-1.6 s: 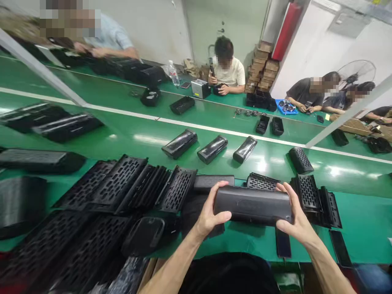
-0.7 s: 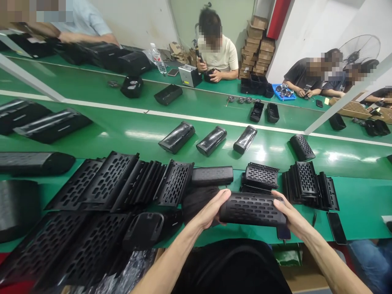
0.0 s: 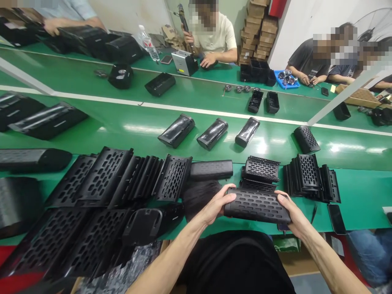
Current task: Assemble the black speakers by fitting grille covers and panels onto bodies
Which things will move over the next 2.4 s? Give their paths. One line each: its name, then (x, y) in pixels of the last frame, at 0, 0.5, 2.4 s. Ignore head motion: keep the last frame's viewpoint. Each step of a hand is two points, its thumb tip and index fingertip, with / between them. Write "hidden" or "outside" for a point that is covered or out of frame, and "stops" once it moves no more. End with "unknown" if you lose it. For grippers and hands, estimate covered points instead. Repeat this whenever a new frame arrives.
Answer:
black speaker with perforated grille: (256, 206) (261, 193) (263, 207)
left hand: (236, 194)/(237, 187) (234, 191)/(235, 177) (238, 197)/(238, 192)
right hand: (278, 193)/(275, 193) (282, 208)/(278, 189) (279, 215)/(271, 209)

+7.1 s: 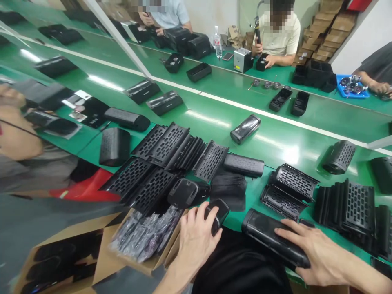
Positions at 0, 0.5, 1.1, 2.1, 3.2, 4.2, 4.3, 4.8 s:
glossy black speaker body: (274, 237) (262, 232) stops
glossy black speaker body: (216, 214) (214, 216) (212, 216) (207, 222) stops
black perforated grille cover: (283, 203) (283, 203) (283, 203) (285, 202) (285, 216) (284, 221) stops
black mesh fabric sheet: (228, 191) (228, 191) (228, 190) (290, 212) (297, 225) (298, 221) stops
left hand: (214, 226)/(217, 210) (212, 229)/(213, 213) (212, 226)/(213, 210) (269, 203)/(271, 194) (268, 205)/(264, 200) (267, 204)/(268, 199) (266, 203)/(268, 198) (264, 201)/(266, 194)
right hand: (305, 266)/(276, 230) (283, 251)/(267, 232) (243, 199)/(246, 199) (299, 210)/(302, 210) (302, 219)/(300, 219) (306, 221)/(306, 229) stops

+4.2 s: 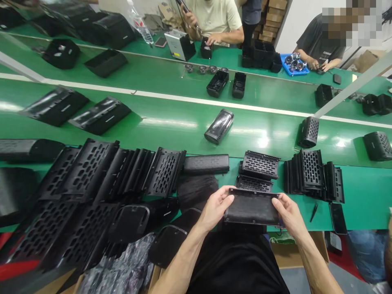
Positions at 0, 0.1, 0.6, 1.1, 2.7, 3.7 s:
glossy black speaker body: (219, 126) (219, 126) (219, 126) (219, 126) (264, 115) (248, 184)
black perforated grille cover: (252, 207) (253, 207) (252, 206) (252, 205) (192, 191) (225, 201)
black mesh fabric sheet: (252, 208) (253, 208) (252, 207) (251, 205) (170, 203) hidden
left hand: (235, 196)/(237, 190) (234, 195)/(237, 189) (232, 194)/(235, 185) (232, 196)/(234, 183) (171, 185)/(216, 181) (219, 207)/(241, 168)
right hand: (273, 198)/(276, 204) (273, 198)/(276, 204) (274, 197)/(276, 203) (275, 196)/(276, 202) (278, 119)/(259, 122) (253, 200)/(259, 149)

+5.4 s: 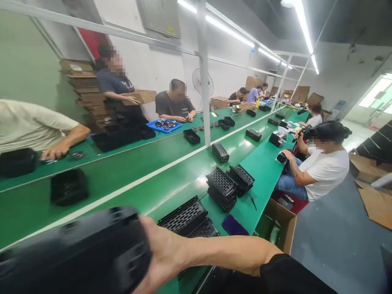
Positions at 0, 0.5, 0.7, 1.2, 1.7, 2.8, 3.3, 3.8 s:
glossy black speaker body: (77, 253) (151, 259) (156, 257) (172, 265) (172, 266) (154, 279) (170, 265) (182, 254)
right hand: outside/(88, 236) outside/(113, 282) outside/(133, 271) (202, 251)/(200, 221) (205, 250)/(203, 217) (201, 241)/(200, 219) unknown

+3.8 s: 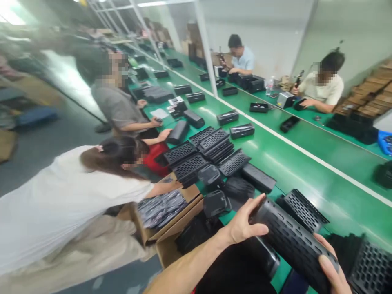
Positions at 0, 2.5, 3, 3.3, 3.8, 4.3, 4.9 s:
glossy black speaker body: (293, 243) (272, 213) (309, 169) (319, 178) (337, 195) stops
black perforated grille cover: (294, 247) hidden (314, 169) (323, 178) (339, 194) stops
left hand: (269, 234)/(265, 195) (267, 202)/(267, 192) (275, 178)/(269, 168) (249, 217)/(249, 220) (246, 225)/(247, 225) (236, 232)/(239, 231) (218, 212)/(216, 196)
right hand: (324, 256)/(317, 238) (283, 221)/(288, 207) (303, 185)/(325, 170) unknown

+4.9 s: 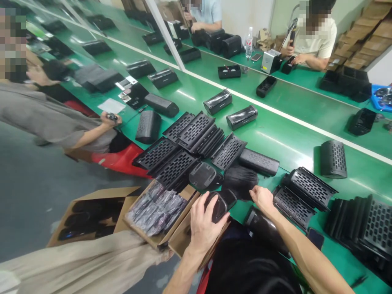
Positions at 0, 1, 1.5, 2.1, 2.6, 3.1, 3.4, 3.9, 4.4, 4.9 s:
black perforated grille cover: (294, 207) (290, 204) (290, 214) (289, 219) (288, 219) (289, 218) (288, 216) (288, 216) (289, 217) (290, 218)
black mesh fabric sheet: (240, 183) (290, 211) (292, 219) (291, 224) (291, 220) (292, 221) (290, 220) (291, 220) (292, 218) (294, 219)
left hand: (226, 209)/(219, 195) (276, 194)/(276, 190) (275, 198)/(267, 202) (274, 202)/(267, 204) (274, 201)/(270, 201) (273, 201)/(270, 199) (273, 201)/(271, 198) (272, 201)/(270, 198) (273, 201)/(271, 197) (276, 204)/(274, 198)
right hand: (251, 191)/(253, 195) (304, 213)/(308, 217) (309, 219)/(309, 223) (312, 220)/(312, 224) (318, 220)/(311, 221) (312, 222)/(317, 217) (305, 219)/(306, 226) (311, 223)/(317, 224) (317, 218)/(312, 220) (316, 221)/(315, 223)

